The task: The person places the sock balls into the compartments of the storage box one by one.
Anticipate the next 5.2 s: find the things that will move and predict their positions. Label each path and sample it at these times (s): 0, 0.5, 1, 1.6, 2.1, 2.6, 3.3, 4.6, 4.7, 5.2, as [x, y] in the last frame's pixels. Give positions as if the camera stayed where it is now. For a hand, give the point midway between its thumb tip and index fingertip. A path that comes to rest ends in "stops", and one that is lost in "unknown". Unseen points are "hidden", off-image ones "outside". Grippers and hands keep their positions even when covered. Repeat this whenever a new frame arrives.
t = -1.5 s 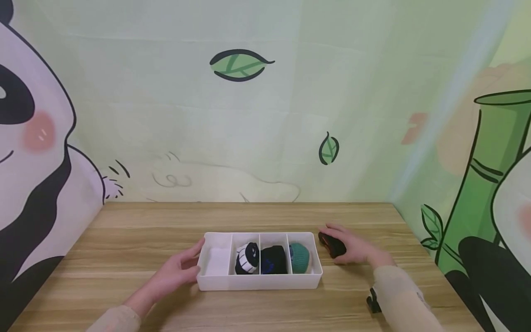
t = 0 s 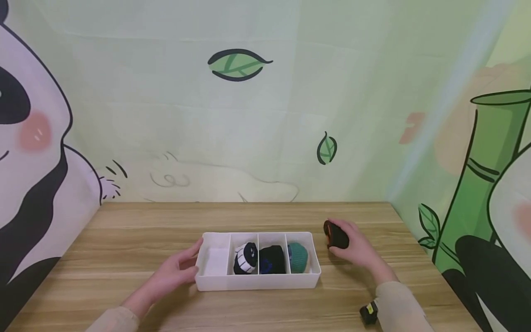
black sock ball with orange trim: [336, 234] [324, 228] [310, 232] [288, 239] [269, 242] [247, 246] [228, 249] [215, 259] stops
right hand: [321, 228] [311, 222] [297, 225] [277, 232] [259, 235] [240, 239] [222, 240] [215, 238] [218, 238] [242, 245]

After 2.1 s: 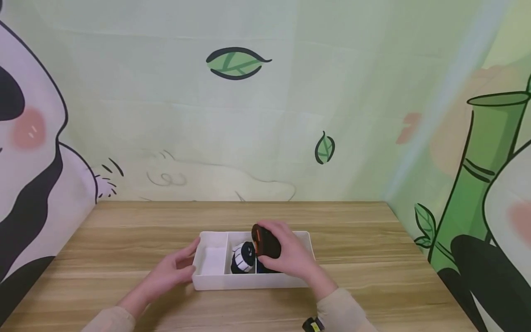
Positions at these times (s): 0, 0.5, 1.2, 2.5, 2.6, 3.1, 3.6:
black sock ball with orange trim: [266, 242] [245, 246] [225, 248] [212, 259] stops
right hand: [257, 234] [238, 238] [220, 239] [213, 237] [215, 238] [240, 244] [273, 245]

